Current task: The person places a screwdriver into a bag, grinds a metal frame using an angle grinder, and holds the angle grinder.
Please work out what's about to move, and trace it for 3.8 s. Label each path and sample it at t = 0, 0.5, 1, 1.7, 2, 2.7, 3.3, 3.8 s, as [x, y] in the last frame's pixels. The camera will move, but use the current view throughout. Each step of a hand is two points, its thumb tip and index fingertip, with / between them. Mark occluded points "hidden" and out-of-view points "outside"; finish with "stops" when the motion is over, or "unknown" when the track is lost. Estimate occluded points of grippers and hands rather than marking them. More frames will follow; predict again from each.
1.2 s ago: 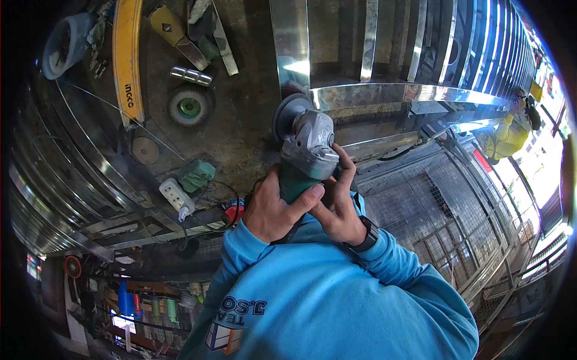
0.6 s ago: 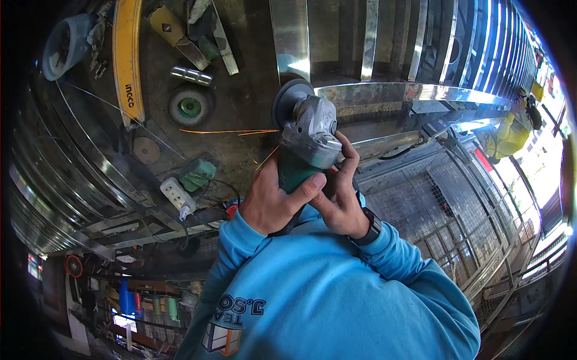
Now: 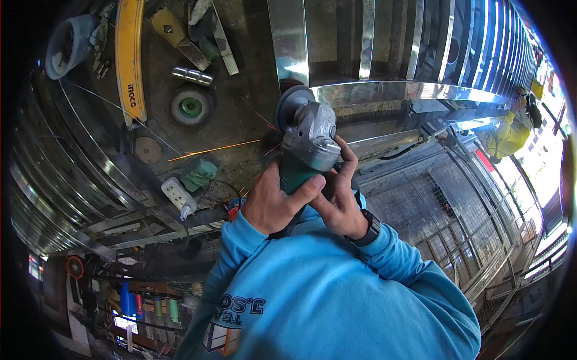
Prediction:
green and silver angle grinder: [307, 143] [306, 149] [309, 133] [308, 145] [306, 138] [307, 162] [308, 151] [309, 142]
left hand: [322, 183]/[303, 156] [318, 189]/[301, 164] [322, 176]/[302, 147] [324, 185]/[304, 159] [321, 180]/[301, 152] [319, 206]/[294, 172] [322, 195]/[298, 163] [325, 186]/[297, 152]
right hand: [304, 192]/[342, 134] [303, 198]/[339, 140] [305, 187]/[340, 127] [308, 192]/[341, 135] [308, 190]/[337, 129] [307, 209]/[334, 154] [307, 201]/[339, 143] [309, 191]/[341, 134]

